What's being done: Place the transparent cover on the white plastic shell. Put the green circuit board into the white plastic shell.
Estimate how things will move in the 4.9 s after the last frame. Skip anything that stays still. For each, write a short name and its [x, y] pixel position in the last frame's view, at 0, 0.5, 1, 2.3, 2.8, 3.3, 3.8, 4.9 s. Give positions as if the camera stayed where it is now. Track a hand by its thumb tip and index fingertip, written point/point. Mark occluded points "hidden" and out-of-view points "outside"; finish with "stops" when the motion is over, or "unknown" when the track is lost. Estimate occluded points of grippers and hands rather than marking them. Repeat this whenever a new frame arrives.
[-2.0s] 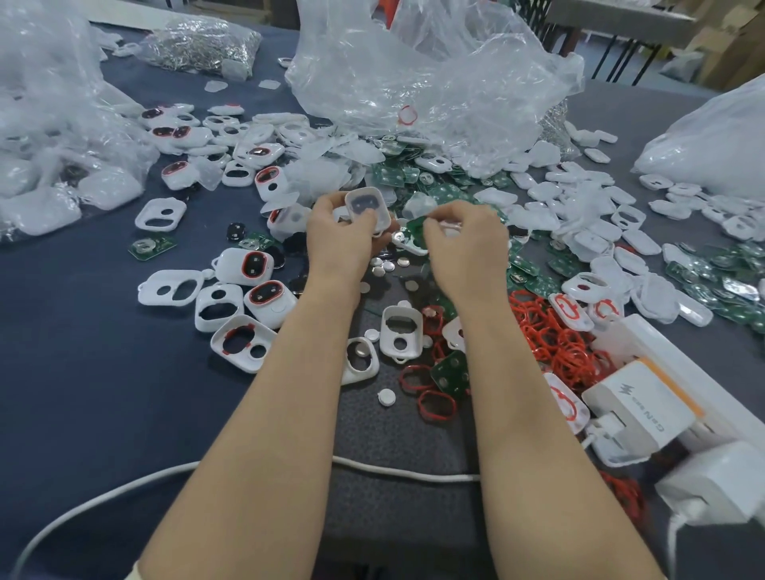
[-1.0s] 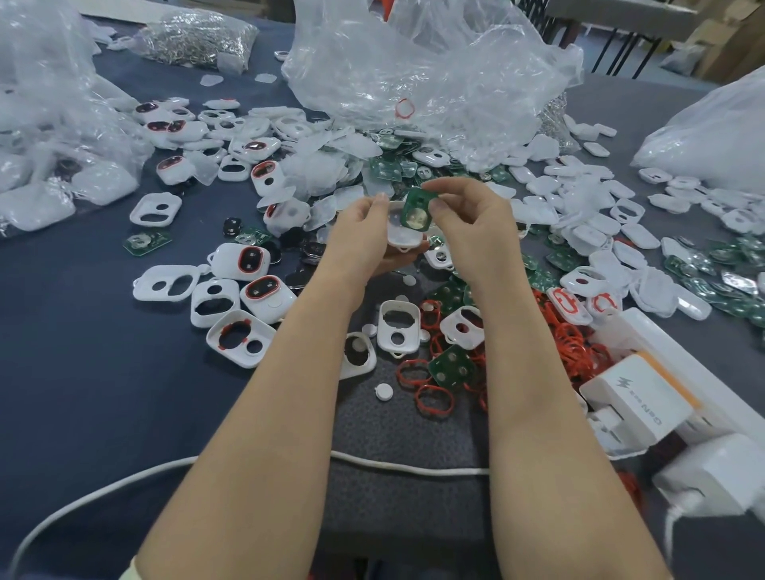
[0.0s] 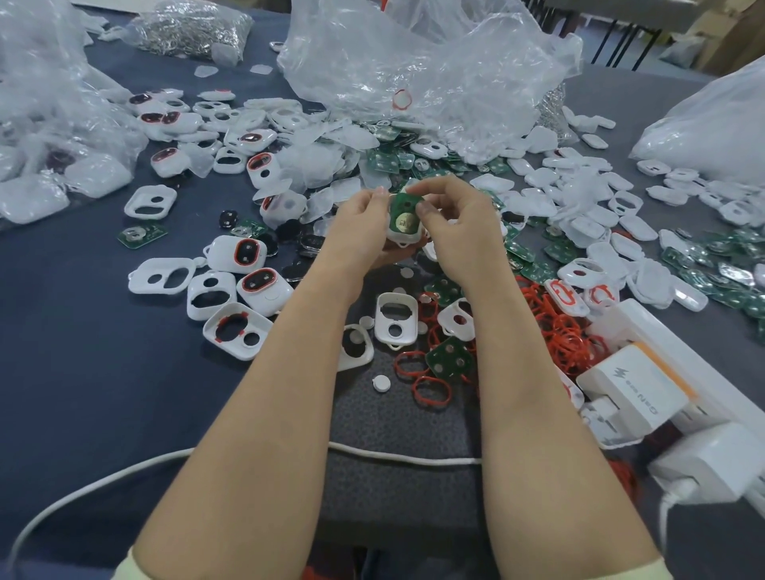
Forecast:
white plastic shell with clear insert: [405, 225] [405, 223] [403, 212] [409, 213] [407, 214] [397, 174] [423, 131] [388, 205]
green circuit board with battery: [405, 214] [405, 215] [401, 207] [408, 210] [406, 211] [396, 171] [421, 128] [387, 202]
left hand: [381, 190]/[402, 201] [392, 193]/[402, 201] [401, 216]/[403, 194] [412, 220]/[415, 200] [410, 220]/[413, 199] [400, 184]/[393, 158] [427, 141]/[420, 119] [391, 205]/[382, 189]
right hand: [421, 204]/[405, 190] [419, 202]/[402, 187] [414, 207]/[410, 199] [419, 203]/[419, 203] [417, 202]/[417, 202] [478, 181]/[480, 163] [470, 186]/[482, 177] [441, 179]/[431, 210]

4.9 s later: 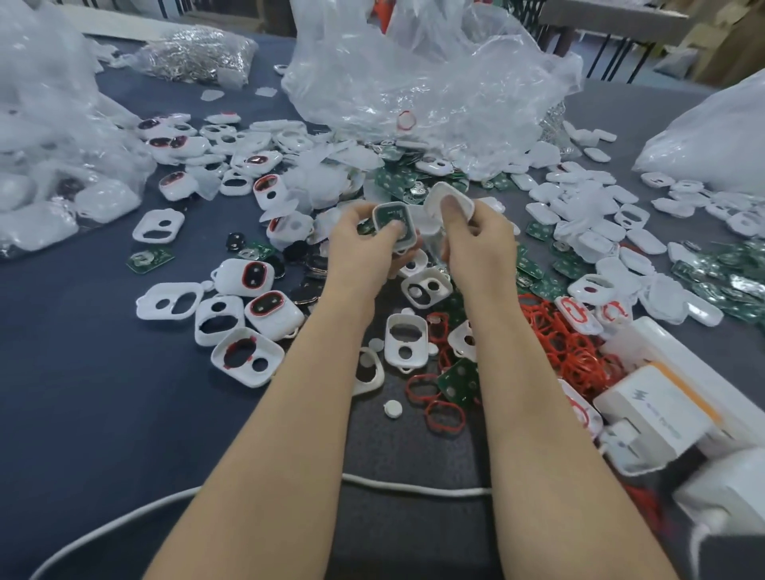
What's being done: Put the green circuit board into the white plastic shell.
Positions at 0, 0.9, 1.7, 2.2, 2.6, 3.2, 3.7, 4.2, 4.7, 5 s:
white plastic shell with clear insert: [394, 225] [390, 218] [390, 220] [395, 226] [394, 232] [402, 237] [402, 239] [399, 234] [413, 236] [412, 228]
white plastic back cover: [447, 203] [425, 208] [426, 236] [427, 208] [408, 230] [411, 236] [409, 236] [400, 231] [414, 234] [413, 227]
left hand: [397, 224]/[388, 209] [394, 222]/[386, 202] [391, 220]/[384, 206] [357, 190]/[388, 209] [358, 191]/[398, 214] [389, 225]/[409, 218] [397, 218]/[410, 218] [387, 225]/[407, 221] [404, 225]/[413, 214] [398, 219]/[406, 207]
right hand: [447, 198]/[438, 229] [417, 211]/[436, 190] [408, 249]/[441, 222] [408, 224]/[435, 183] [395, 252]/[398, 200] [397, 257]/[400, 208] [394, 256]/[395, 208] [411, 216]/[406, 203] [424, 215]/[407, 226] [425, 209]/[407, 224]

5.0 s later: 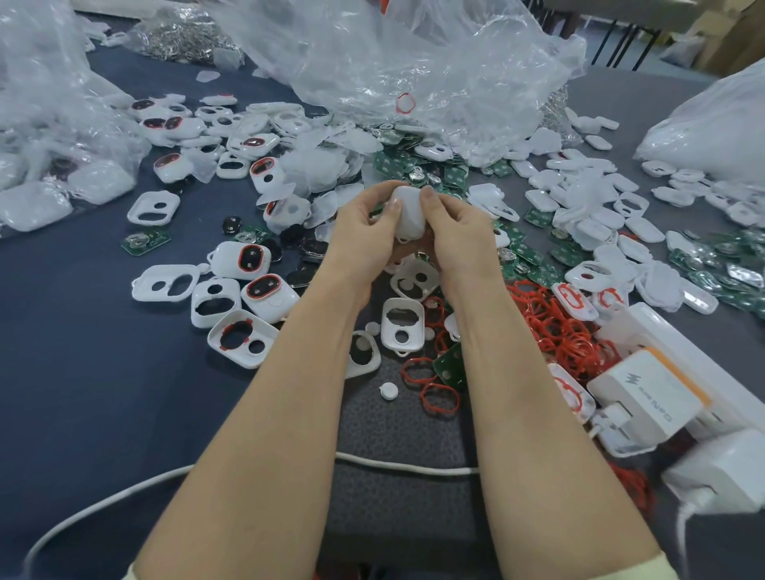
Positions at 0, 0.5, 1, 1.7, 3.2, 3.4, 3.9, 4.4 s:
white plastic shell with clear insert: [408, 213] [405, 196] [417, 205] [406, 195] [409, 200] [404, 200] [409, 203] [422, 214]
white plastic back cover: [409, 212] [405, 192] [419, 205] hidden hidden hidden hidden hidden
left hand: [394, 203]/[403, 191] [399, 201]/[399, 175] [411, 210]/[421, 176] [387, 202]/[386, 191] [398, 205]/[400, 196] [393, 200]/[392, 193] [398, 205]/[395, 199] [400, 203]/[414, 196]
right hand: [421, 194]/[403, 208] [418, 201]/[404, 198] [429, 189]/[410, 196] [409, 207]/[422, 167] [413, 216]/[414, 201] [407, 216]/[408, 200] [409, 222]/[410, 207] [430, 198]/[423, 201]

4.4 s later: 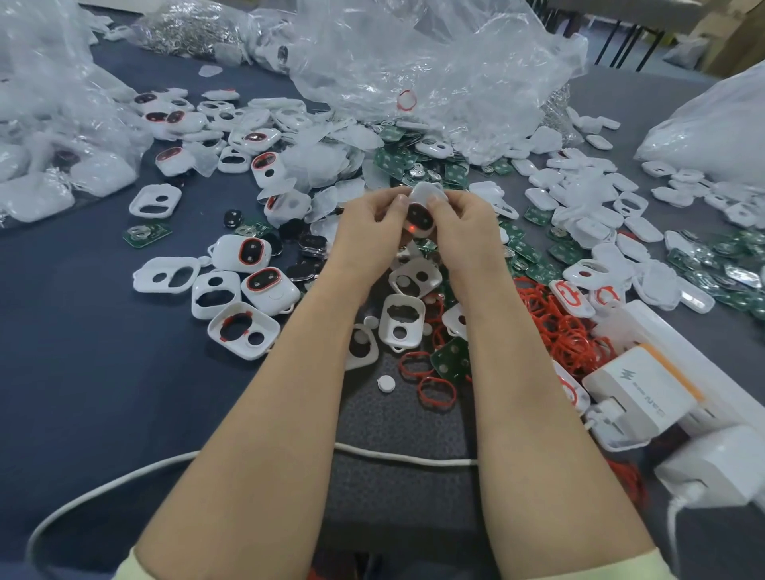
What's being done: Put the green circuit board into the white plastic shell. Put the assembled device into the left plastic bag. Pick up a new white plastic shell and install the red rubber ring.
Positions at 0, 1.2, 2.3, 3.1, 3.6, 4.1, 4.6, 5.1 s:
white plastic shell with clear insert: [422, 210] [405, 191] [222, 108] outside outside hidden hidden hidden
white plastic shell with two holes: hidden hidden hidden hidden [274, 136] [356, 169] [302, 163] [329, 164]
left hand: [400, 200]/[414, 192] [400, 194]/[400, 185] [210, 101]/[200, 105] [81, 130]/[93, 127] [259, 143]/[279, 159] [358, 175]/[370, 177] [297, 166]/[319, 169] [320, 166]/[331, 169]
right hand: [429, 194]/[422, 198] [411, 191]/[408, 181] [227, 115]/[231, 129] [177, 178]/[182, 171] [287, 131]/[288, 139] [418, 225]/[416, 224] [389, 241]/[402, 213] [374, 234]/[377, 228]

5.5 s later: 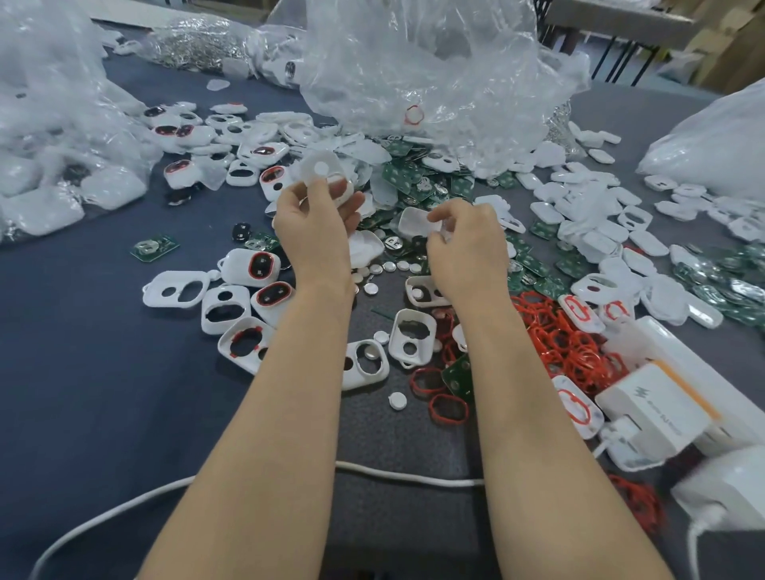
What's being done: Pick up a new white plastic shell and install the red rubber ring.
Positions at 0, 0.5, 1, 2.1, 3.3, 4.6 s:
white plastic shell with two holes: [323, 175] [368, 180] [368, 180] [352, 176] [401, 199] [420, 202]
empty white plastic shell: [412, 337] [400, 334] [394, 333] hidden hidden hidden
empty white plastic shell: [461, 338] [461, 338] [429, 308] hidden hidden hidden
empty white plastic shell: [426, 291] [417, 285] [406, 256] hidden hidden hidden
left hand: [317, 180]/[328, 181] [365, 186]/[369, 187] [365, 187]/[371, 189] [349, 185]/[356, 185] [397, 202]/[407, 203] [401, 211]/[413, 210]
right hand: [439, 226]/[428, 213] [398, 308]/[414, 303] [405, 335]/[400, 291] [408, 244]/[402, 225] [446, 209]/[439, 200] [439, 205]/[439, 210]

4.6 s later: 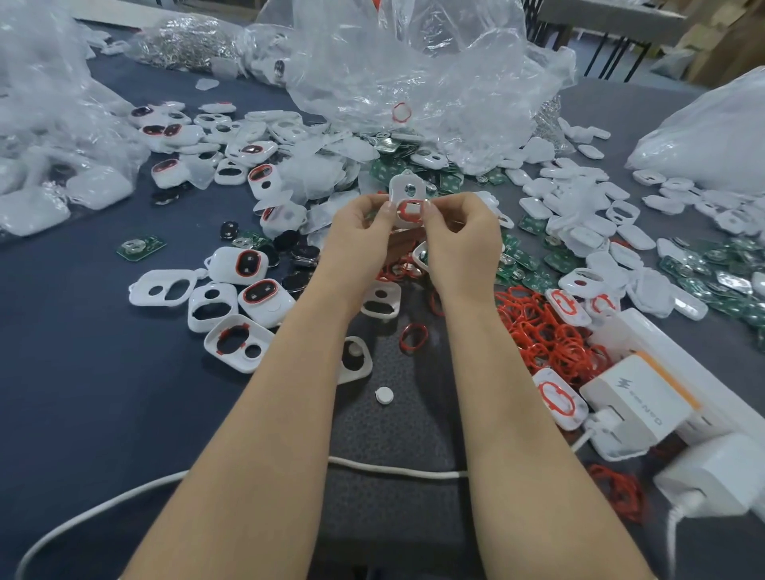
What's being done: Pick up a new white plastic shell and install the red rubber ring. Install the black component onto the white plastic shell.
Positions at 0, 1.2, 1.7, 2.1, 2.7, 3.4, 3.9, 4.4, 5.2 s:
white plastic shell with two holes: [408, 197] [408, 195] [405, 189] [338, 170] [289, 178] [377, 194] [391, 202] [393, 208] [404, 205]
red rubber ring: [410, 210] [410, 203] [407, 200] [345, 180] [296, 177] [380, 206] [379, 208] hidden hidden
black oval component: hidden hidden hidden hidden [345, 276] [407, 197] [416, 190] [410, 201] [399, 204]
left hand: [389, 207]/[401, 206] [396, 205]/[407, 202] [393, 196]/[404, 195] [329, 164]/[338, 178] [281, 169]/[304, 175] [379, 208]/[370, 195] [368, 207]/[389, 179] [385, 198]/[394, 191] [394, 211]/[416, 191]
right hand: [426, 201]/[426, 206] [418, 204]/[403, 209] [402, 200]/[402, 202] [412, 220]/[406, 221] [322, 288]/[322, 265] [414, 202]/[417, 191] [427, 189]/[426, 182] [419, 199]/[420, 197] [411, 196]/[410, 196]

